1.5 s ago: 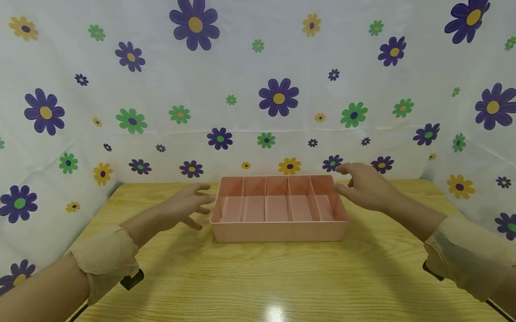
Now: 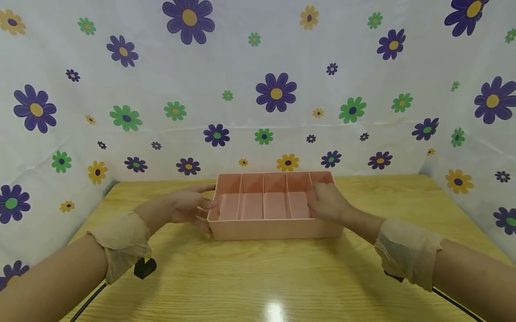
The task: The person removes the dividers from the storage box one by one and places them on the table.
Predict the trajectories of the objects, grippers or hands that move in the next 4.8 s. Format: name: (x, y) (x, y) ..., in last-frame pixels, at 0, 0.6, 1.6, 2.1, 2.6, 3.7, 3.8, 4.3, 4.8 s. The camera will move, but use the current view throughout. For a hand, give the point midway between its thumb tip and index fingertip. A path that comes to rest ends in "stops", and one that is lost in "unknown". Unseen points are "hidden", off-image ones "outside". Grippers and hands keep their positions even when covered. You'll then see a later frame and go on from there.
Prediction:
pink plastic divider: (313, 195) (313, 193) (333, 158) (362, 159) (364, 196) (360, 184) stops
right hand: (299, 197) (298, 192) (321, 153) (350, 163) (346, 197) (336, 185) (335, 184) (332, 158) (286, 178)

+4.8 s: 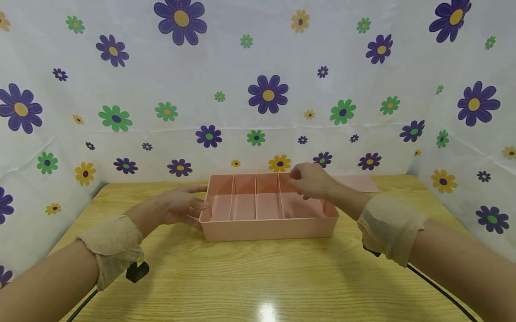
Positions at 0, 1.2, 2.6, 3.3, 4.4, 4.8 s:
pink plastic divider: (281, 196) (281, 195) (301, 159) (322, 148) (352, 191) (363, 206)
right hand: (278, 179) (270, 203) (288, 156) (310, 143) unknown

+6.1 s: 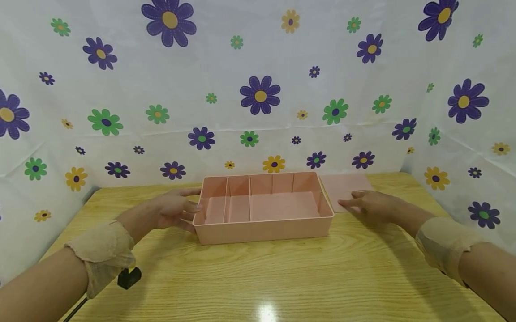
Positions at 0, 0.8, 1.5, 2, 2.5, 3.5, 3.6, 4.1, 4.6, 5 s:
right hand: (333, 202) (332, 203) (333, 191) (291, 169) (249, 181) (238, 196) (241, 199) (241, 197) (240, 199) (238, 188)

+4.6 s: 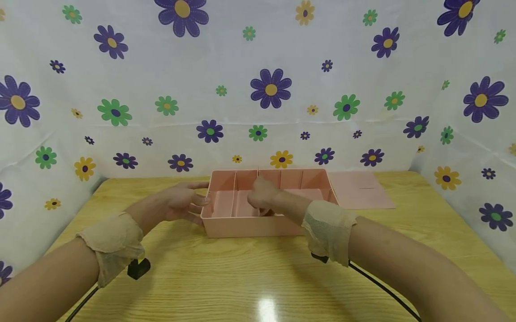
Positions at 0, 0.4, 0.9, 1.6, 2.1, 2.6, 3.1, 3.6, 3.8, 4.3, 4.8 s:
pink plastic divider: (258, 191) (258, 183) (275, 164) (316, 150) (345, 160) (371, 200) (375, 226) (379, 224) (378, 223) (378, 221) (371, 221)
right hand: (248, 194) (247, 183) (262, 154) (302, 145) (328, 155) (354, 195) (353, 224) (356, 225) (355, 223) (354, 223) (347, 186)

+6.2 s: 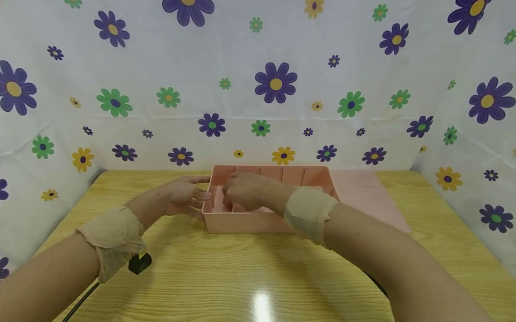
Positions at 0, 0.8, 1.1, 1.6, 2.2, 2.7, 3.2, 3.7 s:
pink plastic divider: (235, 189) (234, 185) (233, 177) (253, 164) (329, 154) (388, 210) (385, 257) (385, 253)
right hand: (229, 203) (225, 200) (227, 191) (250, 167) (317, 157) (367, 208) (366, 251) (362, 245)

